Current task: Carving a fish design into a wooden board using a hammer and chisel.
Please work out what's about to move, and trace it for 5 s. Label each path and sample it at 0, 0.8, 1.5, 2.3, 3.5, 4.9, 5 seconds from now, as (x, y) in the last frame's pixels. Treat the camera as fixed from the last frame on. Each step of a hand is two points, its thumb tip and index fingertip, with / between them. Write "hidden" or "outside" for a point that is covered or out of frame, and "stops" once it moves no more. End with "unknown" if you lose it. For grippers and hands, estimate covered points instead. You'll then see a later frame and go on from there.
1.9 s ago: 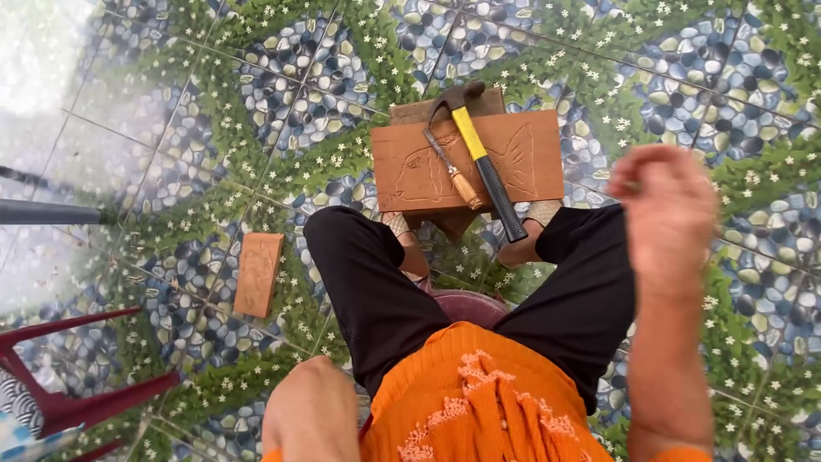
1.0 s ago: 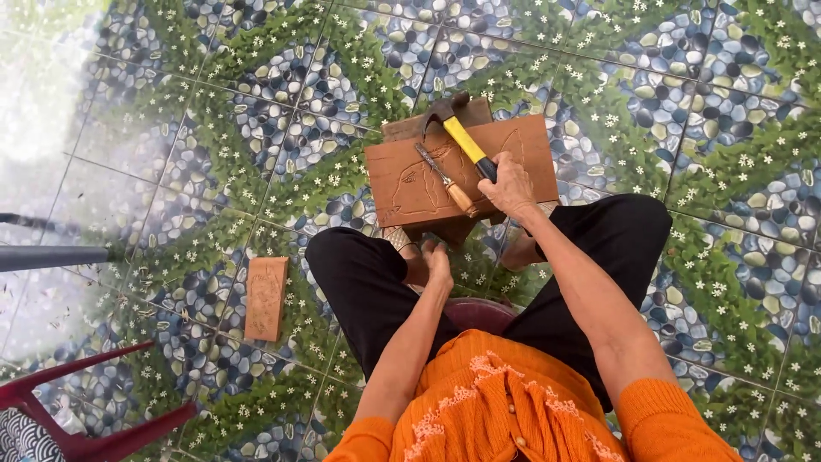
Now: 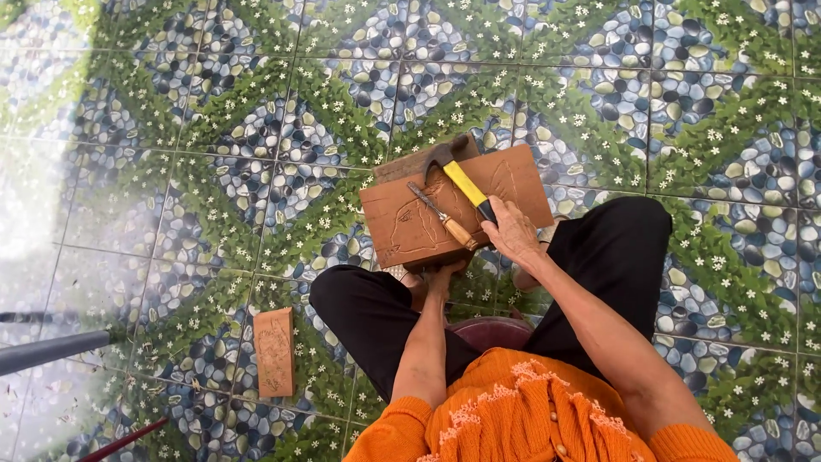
claw hammer with yellow and black handle: (472, 193) (528, 243) (574, 265) (547, 269) (539, 270) stops
chisel with wooden handle: (443, 217) (443, 217) (464, 246) (436, 237) (422, 242) (423, 234) (426, 234)
large wooden board with fish carving: (455, 207) (485, 244) stops
small dark wooden stool: (413, 164) (466, 194) stops
left hand: (470, 253)/(439, 259) (482, 312)/(471, 314) (467, 271)/(485, 262) (435, 233)/(424, 224) (421, 243)/(403, 227) (419, 226)/(404, 226) (426, 226)/(411, 225)
right hand: (485, 225)/(490, 200) (519, 265)/(525, 254) (548, 264)/(552, 273) (529, 282)/(533, 284) stops

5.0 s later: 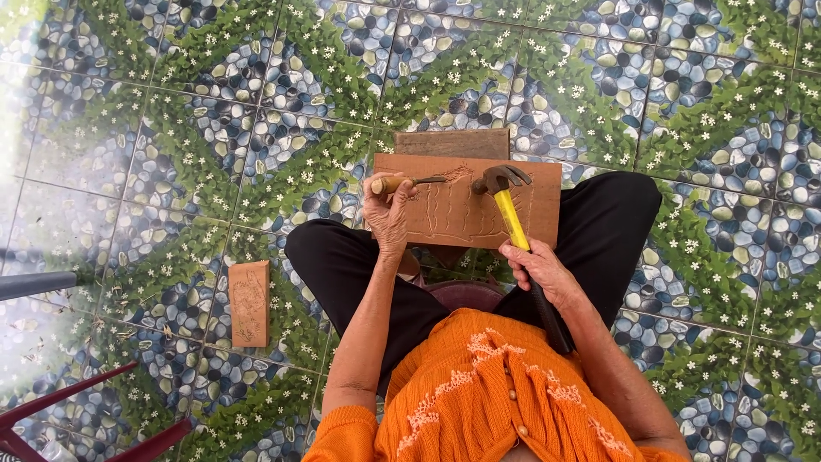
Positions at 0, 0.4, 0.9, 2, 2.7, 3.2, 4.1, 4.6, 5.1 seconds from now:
claw hammer with yellow and black handle: (517, 232) (512, 232) (510, 232) (511, 230) (500, 236) (515, 235) (517, 233) (513, 230) (516, 220)
chisel with wooden handle: (405, 184) (426, 178) (438, 179) (441, 181) hidden hidden hidden hidden (440, 174)
left hand: (408, 179)/(392, 176) (436, 179)/(422, 166) (449, 183)/(438, 171) (453, 187)/(444, 175) (453, 184)/(449, 177) (443, 178)/(443, 173) (448, 175)/(446, 167) (455, 175)/(452, 170) (460, 175)/(452, 166)
right hand: (501, 247)/(505, 246) (498, 249)/(503, 250) (497, 248)/(503, 250) (497, 243)/(505, 247) (493, 252)/(497, 243) (512, 244)/(506, 244) (519, 239)/(515, 255) (519, 232)/(516, 252) (524, 230)/(521, 256)

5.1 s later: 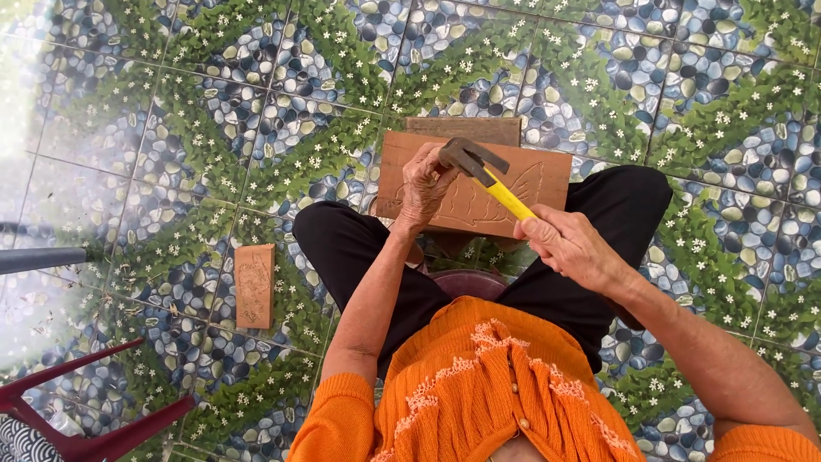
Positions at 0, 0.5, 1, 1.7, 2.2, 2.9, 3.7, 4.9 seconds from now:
claw hammer with yellow and black handle: (520, 210) (522, 212) (579, 240) (505, 269) (495, 252) (525, 239) (573, 247) (573, 242)
chisel with wooden handle: (445, 163) (447, 164) (409, 113) (416, 125) (413, 131) (402, 154) (407, 106) (430, 178)
small dark wooden stool: (463, 130) (463, 130) (463, 130) (476, 128) (472, 132) (459, 132) (447, 136) (447, 136)
left hand: (466, 165)/(458, 156) (462, 166)/(454, 156) (426, 115)/(417, 111) (439, 131)/(435, 121) (432, 135)/(434, 127) (425, 154)/(422, 145) (424, 105)/(413, 97) (440, 179)/(429, 168)
right hand: (527, 220)/(523, 246) (530, 218)/(524, 241) (558, 253)/(558, 262) (507, 270)/(496, 277) (489, 241)/(489, 248) (514, 225)/(513, 229) (561, 244)/(561, 243) (558, 258)/(559, 238)

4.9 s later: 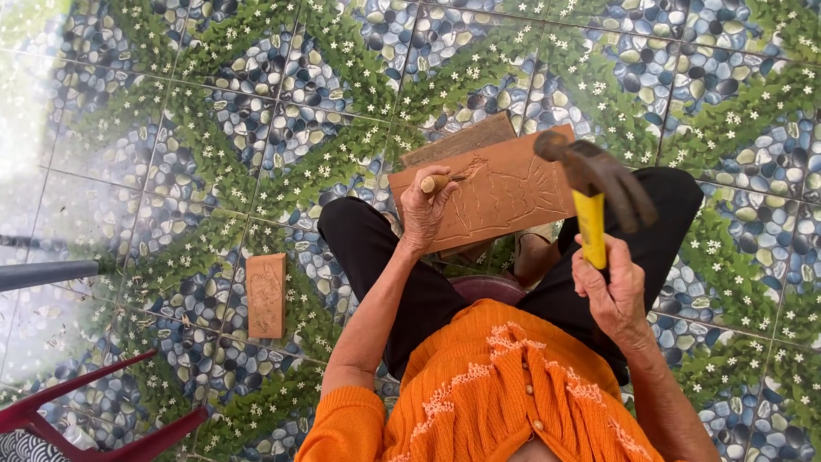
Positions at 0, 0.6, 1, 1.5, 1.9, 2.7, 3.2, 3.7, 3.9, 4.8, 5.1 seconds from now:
claw hammer with yellow and black handle: (594, 244) (530, 233) (538, 227) (536, 219) (541, 218) (524, 214) (557, 200) (585, 201) (593, 203) (563, 219) (540, 230)
chisel with wooden handle: (445, 181) hidden hidden hidden hidden hidden (417, 157) (425, 176) (423, 179) (435, 191) (443, 196)
left hand: (455, 182)/(445, 171) (472, 181)/(472, 171) (467, 178)/(471, 175) (468, 177)/(469, 173) (462, 173)/(472, 173) (469, 180)/(462, 162) (442, 160)/(434, 158) (429, 177)/(427, 175) (426, 182)/(425, 180) (449, 193)/(437, 186) (457, 200)/(447, 186)
right hand: (578, 259)/(579, 239) (533, 250)/(527, 220) (540, 245)/(531, 216) (539, 237)/(531, 217) (542, 231)/(537, 215) (524, 225)/(524, 224) (557, 213)/(552, 221) (590, 213)/(577, 227) (599, 214)/(583, 228) (563, 227)/(553, 239) (545, 239)/(533, 250)

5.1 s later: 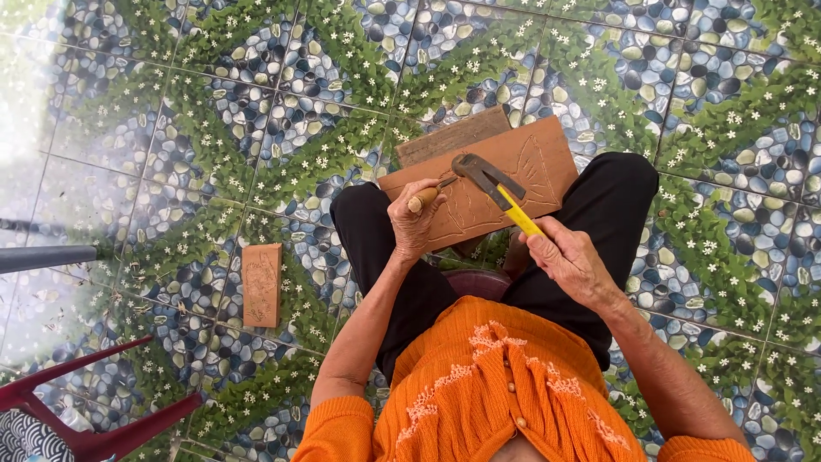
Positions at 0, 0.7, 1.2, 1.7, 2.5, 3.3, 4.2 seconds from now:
claw hammer with yellow and black handle: (527, 225) (489, 264) (476, 269) (480, 292) (481, 278) (479, 299) (485, 287)
right hand: (532, 234)/(521, 245) (490, 272)/(485, 261) (477, 283)/(475, 266) (481, 298)/(477, 281) (484, 289)/(483, 272) (482, 302)/(479, 287) (485, 294)/(485, 280)

